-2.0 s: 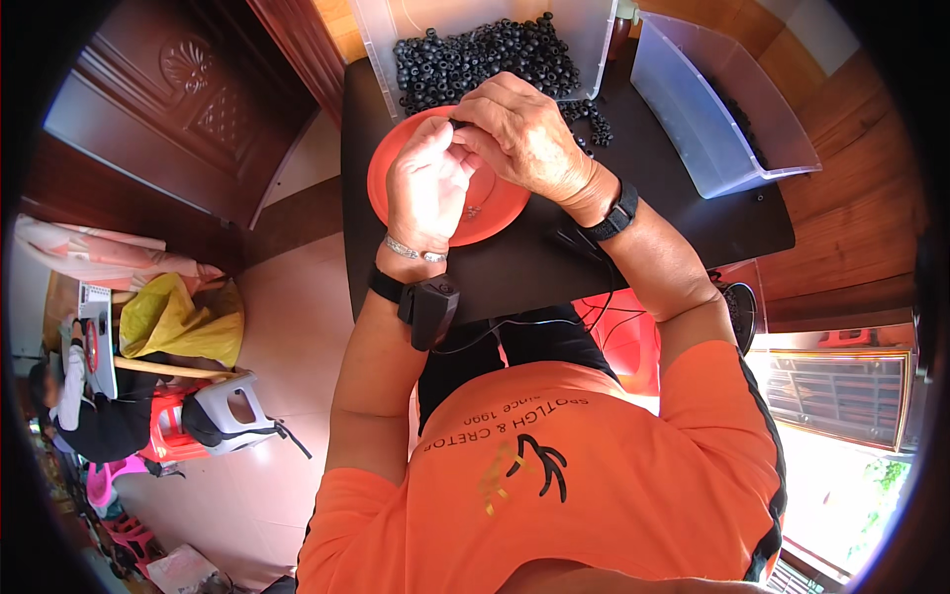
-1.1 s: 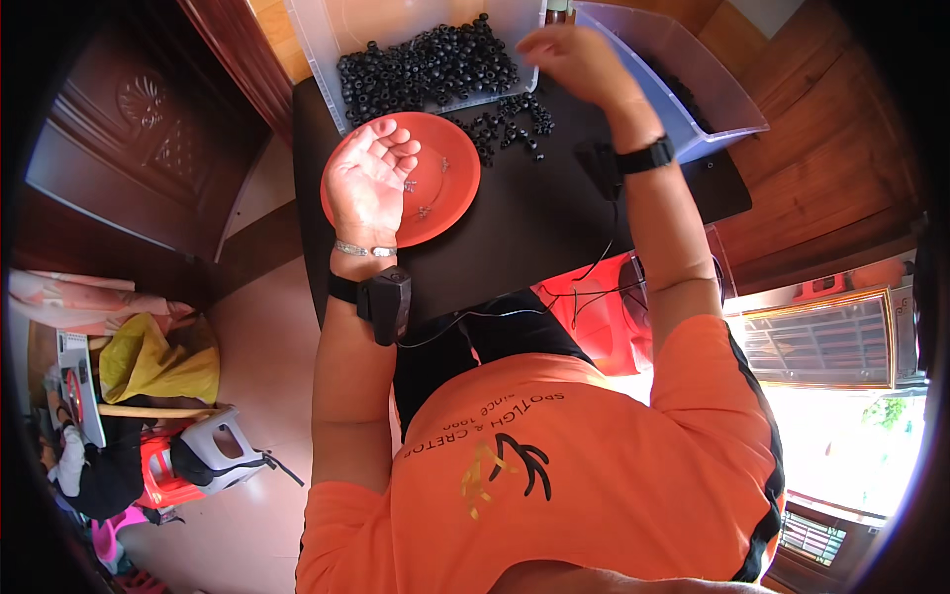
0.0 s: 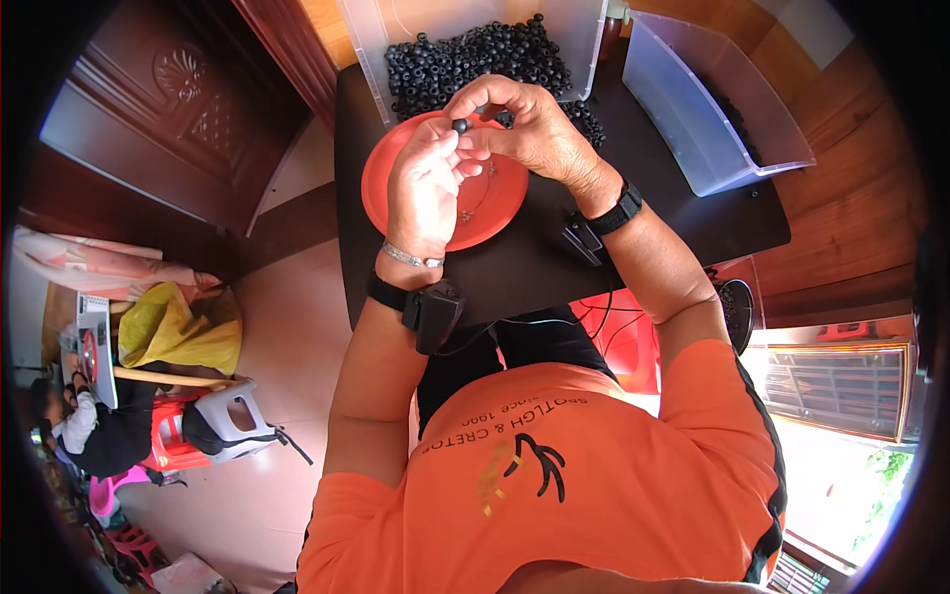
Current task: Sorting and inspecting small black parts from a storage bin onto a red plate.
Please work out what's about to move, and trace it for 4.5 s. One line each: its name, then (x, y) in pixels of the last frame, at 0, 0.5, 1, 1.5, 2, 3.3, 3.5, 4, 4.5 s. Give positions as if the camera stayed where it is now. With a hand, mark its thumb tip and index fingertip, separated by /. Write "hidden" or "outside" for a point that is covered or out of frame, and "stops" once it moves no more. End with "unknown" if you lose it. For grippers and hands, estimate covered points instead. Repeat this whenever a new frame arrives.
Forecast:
round black plastic cap: (460, 126) (460, 127) (460, 129) (414, 120) (419, 121) (457, 133) (453, 132) (444, 131) (439, 132)
left hand: (446, 132)/(458, 127) (446, 132)/(463, 117) (443, 132)/(461, 125) (401, 125)/(419, 119) (407, 124)/(423, 122) (442, 132)/(461, 132) (439, 131)/(457, 130) (430, 132)/(451, 131) (424, 128)/(444, 132)
right hand: (463, 144)/(456, 120) (467, 141)/(456, 117) (471, 139)/(462, 117) (494, 175)/(491, 167) (480, 149)/(471, 142) (469, 128)/(457, 119) (466, 138)/(455, 125) (475, 122)/(471, 110) (575, 99)/(569, 94)

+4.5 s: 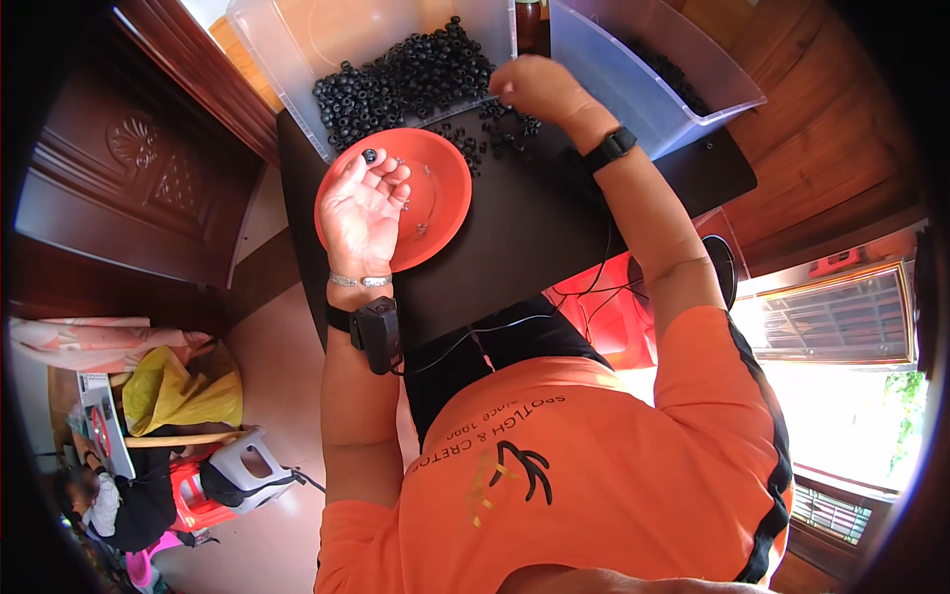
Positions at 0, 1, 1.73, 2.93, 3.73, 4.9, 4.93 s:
round black plastic cap: (370, 156) (376, 153) (380, 156) (396, 157) stops
left hand: (355, 156)/(375, 155) (360, 156)/(378, 156) (362, 158)/(389, 156) (375, 157)/(404, 158) (384, 161)/(409, 160) (377, 160)/(395, 153) (378, 159)/(396, 153)
right hand: (506, 91)/(499, 87) (475, 96)/(464, 92) (411, 143)/(395, 138) (412, 135)/(400, 132) (411, 156)/(399, 147) (406, 168)/(393, 142) (405, 168)/(392, 143)

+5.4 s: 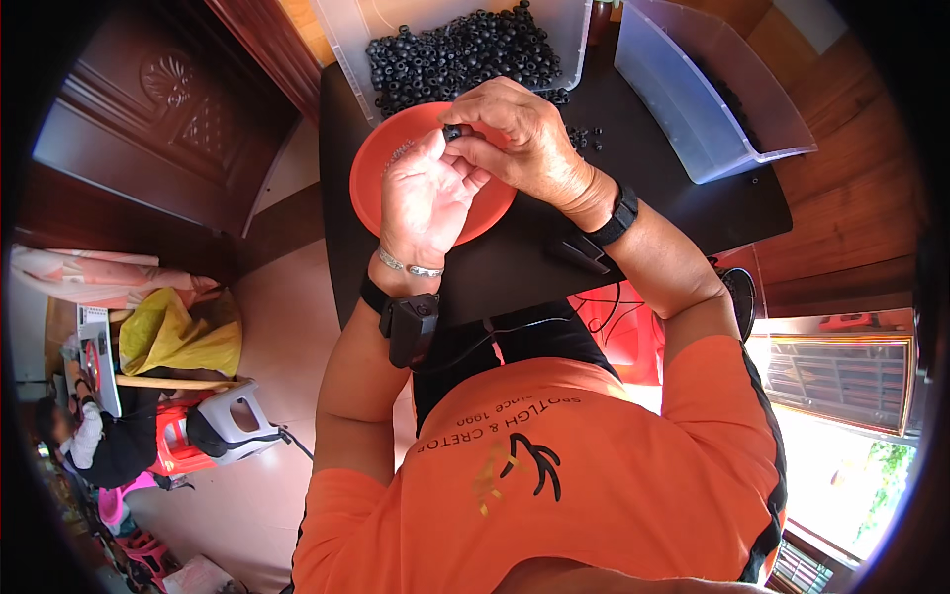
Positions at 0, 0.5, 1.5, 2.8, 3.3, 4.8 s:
round black plastic cap: hidden hidden hidden (459, 129) (436, 123) (466, 131)
left hand: (431, 130)/(453, 126) (434, 130)/(457, 124) (410, 122)/(443, 122) (440, 132)/(462, 123) (419, 126)/(441, 124) (448, 133)/(468, 133)
right hand: (457, 148)/(452, 119) (459, 144)/(456, 126) (569, 122)/(562, 110) (466, 142)/(450, 107) (502, 102)/(494, 84) (480, 125)/(463, 116)

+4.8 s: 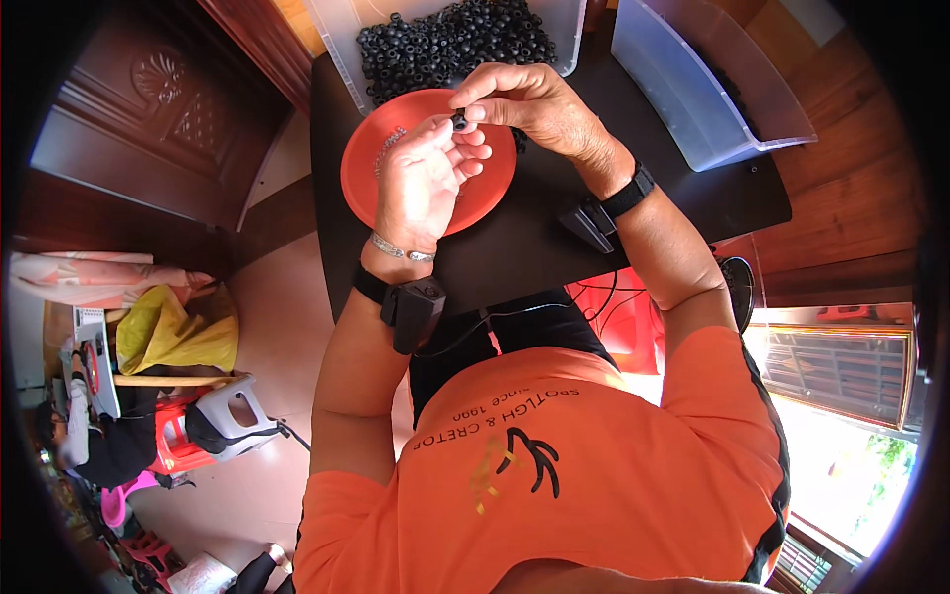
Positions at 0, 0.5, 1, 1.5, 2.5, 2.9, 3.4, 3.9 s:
round black plastic cap: (459, 120) (458, 121) (458, 121) (422, 116) (396, 115) (429, 120) (400, 114) (440, 117)
small black ring insert: hidden hidden hidden (504, 112) (467, 163) (467, 163) hidden hidden
left hand: (441, 122)/(461, 122) (440, 124)/(457, 122) (441, 123)/(461, 122) (403, 116)/(428, 117) (382, 114)/(402, 114) (412, 119)/(433, 121) (392, 115)/(409, 115) (424, 118)/(446, 119)
right hand: (473, 113)/(455, 105) (474, 119)/(460, 108) (472, 118)/(458, 109) (464, 130)/(452, 121) (462, 155)/(453, 149) (467, 121)/(466, 116) (481, 177)/(473, 171) (467, 98)/(457, 91)

